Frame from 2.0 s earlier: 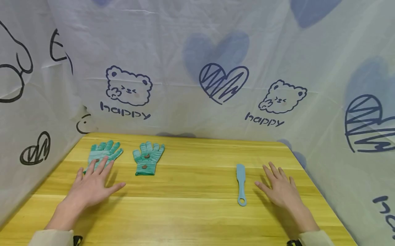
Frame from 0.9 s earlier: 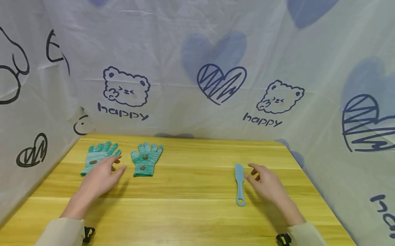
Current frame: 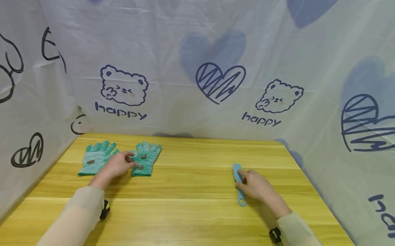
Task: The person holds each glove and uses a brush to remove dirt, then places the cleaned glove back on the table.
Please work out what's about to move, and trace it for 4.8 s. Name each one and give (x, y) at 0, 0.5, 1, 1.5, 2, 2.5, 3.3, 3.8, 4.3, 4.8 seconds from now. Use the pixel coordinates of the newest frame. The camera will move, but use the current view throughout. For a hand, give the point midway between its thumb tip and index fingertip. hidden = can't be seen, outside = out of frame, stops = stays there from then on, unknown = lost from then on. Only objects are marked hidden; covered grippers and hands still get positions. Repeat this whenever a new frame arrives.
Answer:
green knit glove: (145, 159) (145, 161) (144, 161) (141, 160) (140, 159) (140, 159) (139, 154) (143, 152) (156, 145) (178, 145)
light blue brush: (239, 183) (242, 184) (242, 184) (243, 184) (243, 183) (242, 182) (235, 175) (234, 173) (228, 165) (221, 154)
left hand: (139, 157) (138, 160) (137, 159) (133, 156) (131, 154) (131, 154) (135, 152) (133, 150) (149, 144) (171, 144)
right hand: (234, 174) (234, 175) (235, 175) (234, 175) (235, 175) (235, 175) (230, 169) (229, 168) (224, 160) (217, 152)

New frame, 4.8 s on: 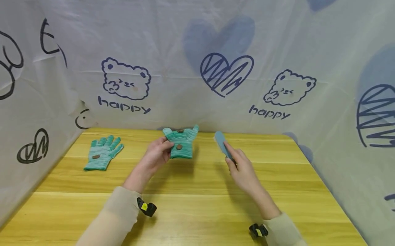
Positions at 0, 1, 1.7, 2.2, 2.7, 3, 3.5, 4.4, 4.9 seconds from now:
green knit glove: (182, 141) (198, 154) (198, 158) (198, 158) (197, 156) (198, 158) (196, 156) (199, 159) (196, 157)
light blue brush: (226, 150) (213, 147) (208, 155) (209, 154) (214, 148) (212, 147) (210, 152) (212, 149) (209, 154)
left hand: (175, 139) (192, 151) (190, 150) (190, 151) (190, 151) (190, 151) (189, 150) (192, 153) (188, 149)
right hand: (223, 148) (211, 146) (206, 153) (208, 152) (212, 147) (210, 147) (208, 151) (211, 147) (208, 151)

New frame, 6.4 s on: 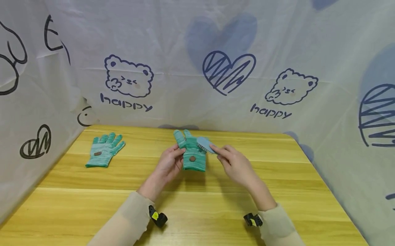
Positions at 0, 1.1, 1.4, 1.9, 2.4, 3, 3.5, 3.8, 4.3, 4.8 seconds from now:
light blue brush: (214, 150) (214, 149) (217, 149) (220, 145) (216, 150) (215, 146) (210, 150) (214, 146) (224, 141) (207, 148)
right hand: (211, 149) (212, 149) (214, 148) (217, 146) (214, 149) (213, 146) (208, 149) (212, 146) (221, 140) (206, 149)

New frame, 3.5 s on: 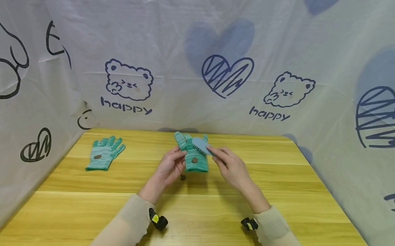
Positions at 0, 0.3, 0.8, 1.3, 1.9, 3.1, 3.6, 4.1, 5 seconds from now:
green knit glove: (195, 154) (195, 152) (194, 151) (190, 149) stops
light blue brush: (209, 152) (213, 148) (223, 143) (207, 150) (202, 157) (216, 145) (203, 155) (205, 155) (211, 148)
right hand: (208, 151) (212, 148) (220, 142) (206, 151) (201, 155) (213, 146) (202, 154) (204, 154) (210, 149)

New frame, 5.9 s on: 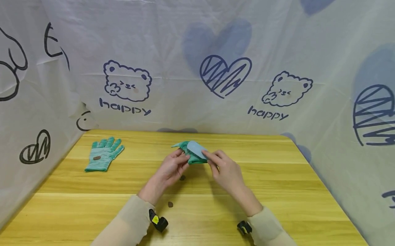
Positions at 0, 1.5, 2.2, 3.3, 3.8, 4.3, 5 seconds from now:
light blue brush: (205, 155) (205, 152) (208, 149) (215, 147) (226, 142) (218, 142) (205, 151)
right hand: (204, 154) (204, 152) (208, 149) (213, 146) (223, 142) (211, 150) (197, 163)

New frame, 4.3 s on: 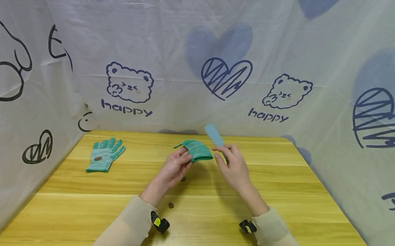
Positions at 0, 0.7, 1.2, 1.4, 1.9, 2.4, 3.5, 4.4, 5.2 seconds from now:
light blue brush: (219, 143) (205, 152) (206, 153) (206, 152) (218, 145) (222, 144) (214, 151) (209, 154) (208, 157)
left hand: (190, 149) (195, 153) (196, 154) (197, 153) (200, 153) (208, 162) (192, 154) stops
right hand: (211, 151) (198, 164) (199, 163) (202, 160) (215, 149) (220, 147) (211, 153) (206, 154) (205, 158)

